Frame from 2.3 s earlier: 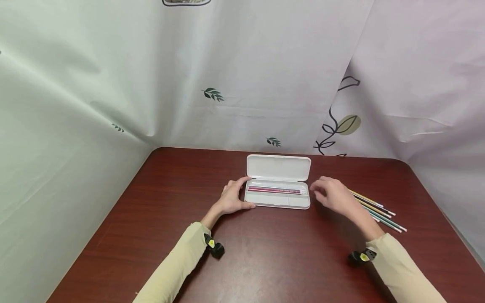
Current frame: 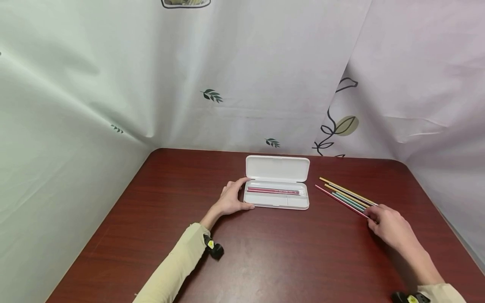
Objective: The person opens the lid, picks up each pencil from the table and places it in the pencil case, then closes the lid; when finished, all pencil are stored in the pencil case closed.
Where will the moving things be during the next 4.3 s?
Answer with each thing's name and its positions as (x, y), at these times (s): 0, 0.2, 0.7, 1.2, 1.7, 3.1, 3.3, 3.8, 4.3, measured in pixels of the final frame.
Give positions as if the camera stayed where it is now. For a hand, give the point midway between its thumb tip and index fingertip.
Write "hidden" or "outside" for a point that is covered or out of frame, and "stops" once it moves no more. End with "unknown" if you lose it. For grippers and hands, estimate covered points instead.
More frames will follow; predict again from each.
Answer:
red pencil: (345, 203) (344, 203) (343, 203) (328, 197) (306, 192) (277, 186) stops
right hand: (368, 222) (368, 221) (367, 220) (352, 210) (330, 202) (297, 189) (301, 187) (343, 198) (372, 218)

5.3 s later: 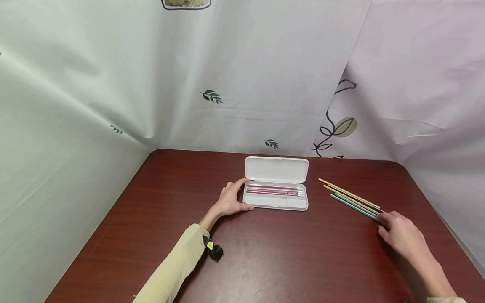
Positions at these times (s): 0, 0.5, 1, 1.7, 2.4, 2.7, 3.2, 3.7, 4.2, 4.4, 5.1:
teal pencil: (363, 212) (362, 213) (363, 213) (362, 213) (344, 202) (332, 197) (312, 190) (292, 187) (279, 186) (275, 187) (274, 188)
right hand: (380, 227) (381, 227) (381, 227) (379, 225) (361, 213) (349, 207) (328, 198) (312, 193) (301, 191) (297, 190) (289, 190)

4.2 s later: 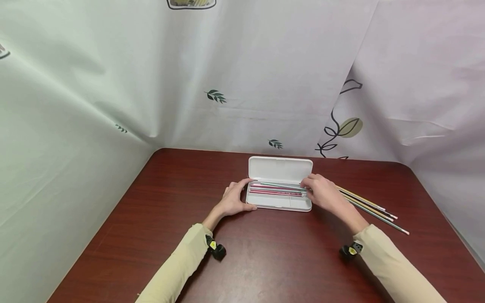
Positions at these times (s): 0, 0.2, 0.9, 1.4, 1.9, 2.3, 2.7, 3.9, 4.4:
right hand: (304, 191) (300, 191) (293, 190) (291, 190) (313, 188) (356, 205) (384, 221) (396, 229) (395, 228)

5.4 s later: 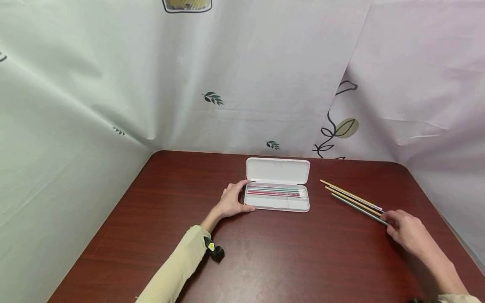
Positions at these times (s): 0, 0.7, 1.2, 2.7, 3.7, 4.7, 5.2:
gray-green pencil: (364, 212) (343, 198) (325, 191) (282, 187) (276, 189) stops
right hand: (386, 227) (365, 210) (346, 201) (308, 192) (296, 193) (326, 191) (370, 211)

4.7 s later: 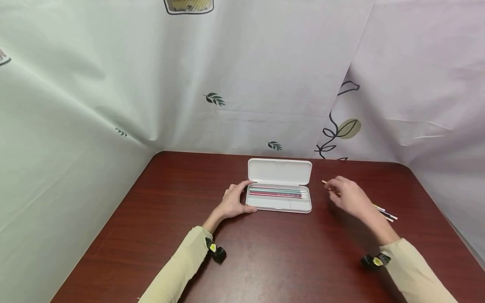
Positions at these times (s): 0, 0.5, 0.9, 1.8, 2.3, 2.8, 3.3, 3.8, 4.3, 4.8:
yellow pencil: (386, 218) (386, 218) (386, 218) (360, 205) (360, 205) (359, 204) (355, 204) (342, 199) (323, 195) (305, 192)
right hand: (328, 192) (372, 212) (386, 219) (387, 222) (384, 221) (383, 221) (378, 219) (366, 212) (346, 206) (328, 201)

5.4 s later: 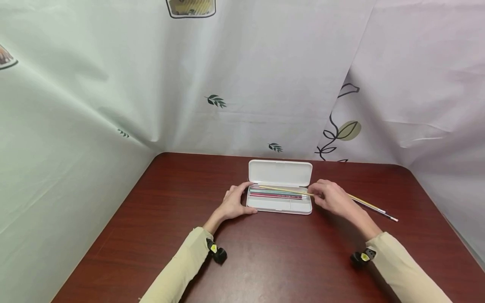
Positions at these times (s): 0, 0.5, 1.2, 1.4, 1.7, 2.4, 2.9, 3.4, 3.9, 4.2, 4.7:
yellow pencil: (288, 190) (279, 192) stops
dark navy pencil: (365, 205) (365, 205) (365, 205) (365, 205) (365, 205) (365, 205) (365, 204) (365, 206) (363, 204) (358, 202) (346, 198)
right hand: (311, 197) (303, 197) (300, 197) (308, 193) (341, 196) (387, 218) (385, 219) (383, 220) (380, 219) (376, 214) (365, 209)

